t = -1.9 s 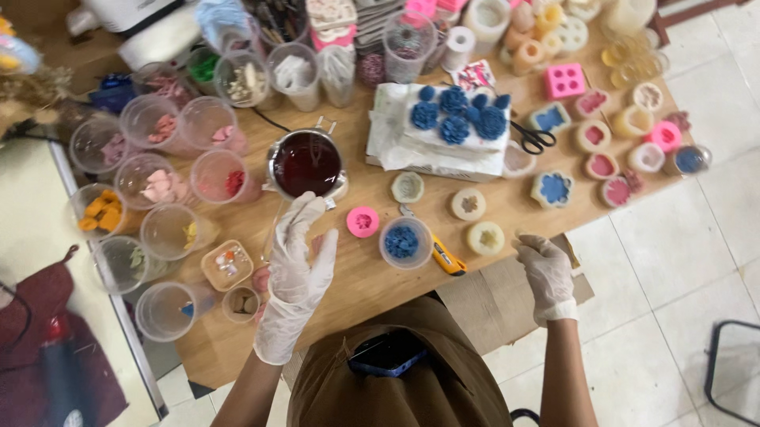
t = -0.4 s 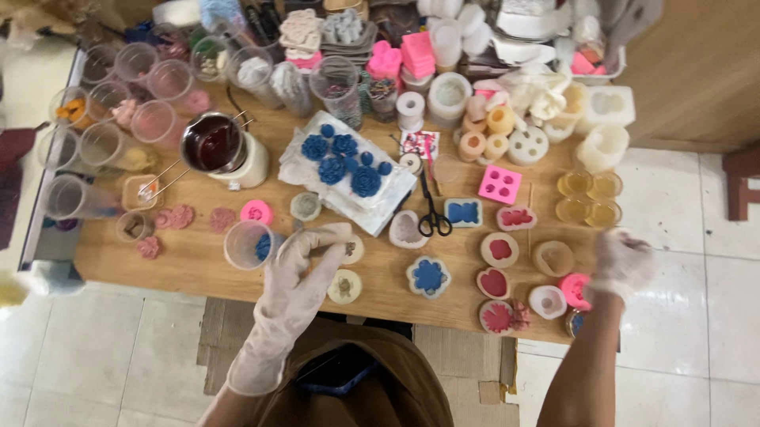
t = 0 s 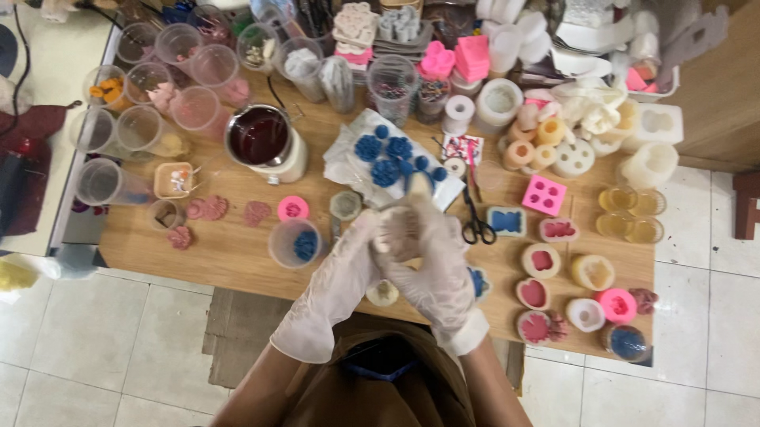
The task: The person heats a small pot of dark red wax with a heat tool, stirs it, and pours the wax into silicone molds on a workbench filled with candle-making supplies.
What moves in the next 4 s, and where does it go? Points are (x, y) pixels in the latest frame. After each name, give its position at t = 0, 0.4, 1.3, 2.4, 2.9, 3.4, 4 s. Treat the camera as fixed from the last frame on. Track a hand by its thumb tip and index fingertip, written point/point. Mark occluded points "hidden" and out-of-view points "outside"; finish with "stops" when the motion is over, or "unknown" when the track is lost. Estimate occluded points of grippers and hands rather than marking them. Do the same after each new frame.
round white flower mold: (398, 232) (260, 214) (272, 203) (351, 245) (271, 249) (267, 228) (361, 222)
blue wax flower: (368, 147) (365, 151) (536, 177) (625, 260) stops
blue wax flower: (399, 148) (399, 148) (399, 148) (399, 148) (393, 141) (386, 133) (626, 247)
blue wax flower: (385, 172) (385, 172) (385, 172) (385, 172) (384, 170) (404, 167) hidden
left hand: (368, 218)/(396, 214) (233, 199)/(271, 192) (252, 186)/(281, 179) (338, 229)/(356, 219) (249, 239)/(279, 226) (243, 214)/(276, 203) (356, 202)/(379, 200)
right hand: (380, 251)/(403, 197) (350, 159)/(360, 124) (511, 185)/(529, 164) (522, 208)/(545, 185) (389, 185)/(381, 150) (378, 148)/(379, 137) (626, 245)/(618, 232)

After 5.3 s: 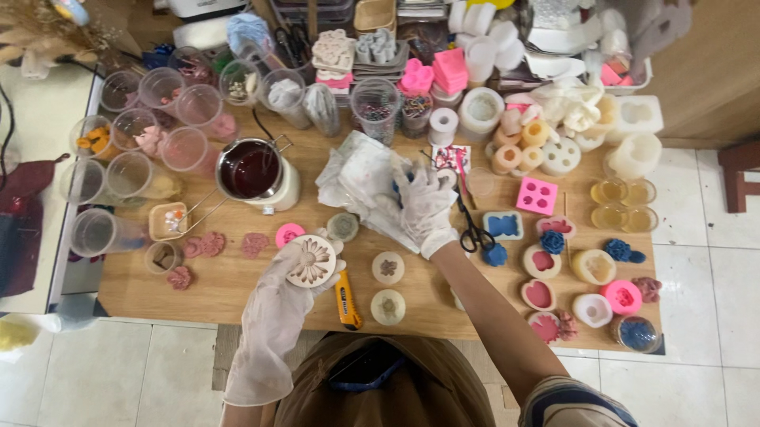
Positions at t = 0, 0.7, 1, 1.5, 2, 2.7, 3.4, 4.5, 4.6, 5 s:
round white flower mold: (310, 261) (297, 254) (306, 247) (352, 215) (389, 184) stops
small steel wax pot: (251, 170) (251, 170) (251, 170) (251, 170) (251, 170) (256, 174) (299, 166) (359, 144) stops
thin metal spoon: hidden hidden hidden hidden hidden (267, 156) (321, 148) (388, 143) stops
large blue wax flower: (406, 187) (509, 199) (600, 269) (551, 266) (542, 262) (542, 274) stops
left hand: (292, 250)/(320, 236) (278, 241)/(305, 231) (293, 232)/(319, 225) (347, 206)/(353, 208) (352, 178)/(336, 145) (231, 215)/(215, 213) (261, 215)/(240, 223) (330, 186)/(303, 189) (331, 184)/(304, 186) (332, 182)/(308, 180)
right hand: (377, 200)/(396, 158) (528, 178)/(514, 178) (616, 245)/(610, 247) (541, 256)/(580, 250) (526, 255)/(550, 239) (457, 268)/(463, 255) (346, 172)/(363, 156) (412, 143)/(410, 150) stops

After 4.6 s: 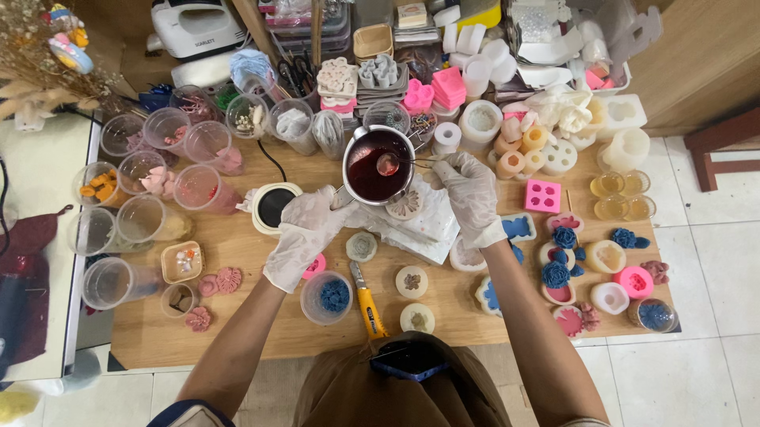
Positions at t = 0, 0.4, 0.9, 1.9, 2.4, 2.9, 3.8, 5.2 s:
small steel wax pot: (378, 165) (381, 163) (382, 161) (383, 159) (384, 159) (385, 159) (382, 159) (310, 241)
thin metal spoon: (405, 163) (408, 164) (409, 161) (411, 159) (412, 159) (412, 156) (406, 157) (313, 211)
left hand: (358, 207)/(330, 211) (358, 204)/(332, 205) (359, 203)/(334, 204) (359, 203)/(333, 204) (361, 202)/(335, 205) (360, 201)/(334, 203) (363, 199)/(341, 212) (306, 300)/(302, 316)
right hand: (438, 162)/(435, 168) (439, 164)/(436, 169) (442, 163)/(439, 168) (445, 162)/(441, 166) (445, 161)/(441, 164) (446, 160)/(442, 162) (435, 149)/(432, 153) (528, 195)/(567, 158)

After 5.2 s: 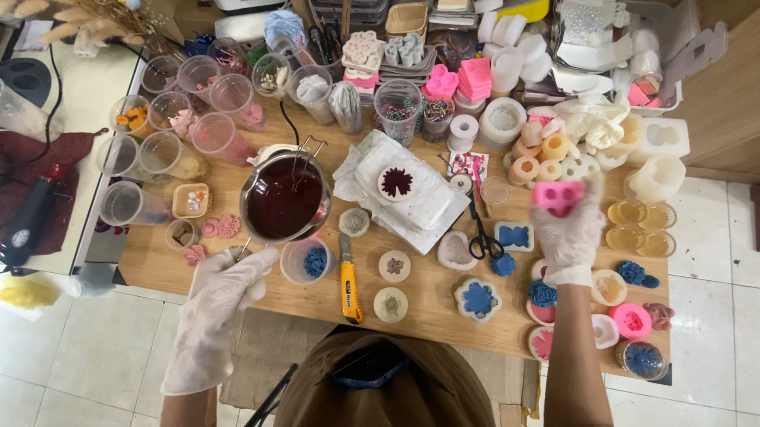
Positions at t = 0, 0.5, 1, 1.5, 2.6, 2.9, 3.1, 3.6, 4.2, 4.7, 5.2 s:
small steel wax pot: (286, 197) (297, 182) (296, 174) (340, 159) (257, 164) (267, 163) (272, 160) stops
pink four-cavity square mold: (558, 196) (424, 204) (416, 199) (420, 203) (411, 200) (409, 199) (412, 196) (415, 195) (424, 199) (448, 207) (448, 207)
thin metal spoon: (297, 170) (313, 158) (316, 150) (361, 138) (273, 151) (283, 151) (289, 148) stops
left hand: (271, 252)/(266, 267) (275, 233)/(274, 244) (272, 223)/(264, 239) (309, 205)/(301, 213) (242, 200)/(233, 215) (252, 197)/(244, 208) (259, 197)/(246, 203) (372, 214)/(362, 133) (395, 212)/(391, 140) (383, 211)/(383, 144) (378, 208)/(379, 146)
right hand: (531, 200)/(584, 170) (418, 227)/(449, 156) (411, 225)/(441, 155) (427, 193)/(461, 165) (377, 221)/(404, 157) (386, 220)/(414, 160) (386, 220)/(417, 157) (386, 214)/(433, 154) (406, 224)/(451, 171) (378, 212)/(417, 159) (378, 204)/(407, 166)

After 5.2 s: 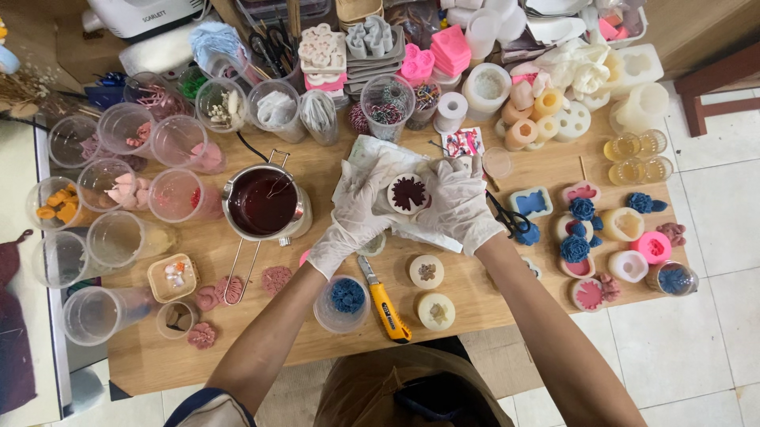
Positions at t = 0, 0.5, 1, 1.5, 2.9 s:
round white flower mold: (408, 193) (409, 189) (444, 192) (524, 198) (575, 170)
left hand: (403, 224)/(387, 160) (406, 220)/(392, 161) (448, 230)/(431, 152) (538, 237)/(537, 166) (606, 184)/(599, 137)
right hand: (406, 221)/(424, 173) (416, 218)/(425, 166) (455, 232)/(469, 172) (551, 240)/(572, 180) (613, 185)/(621, 139)

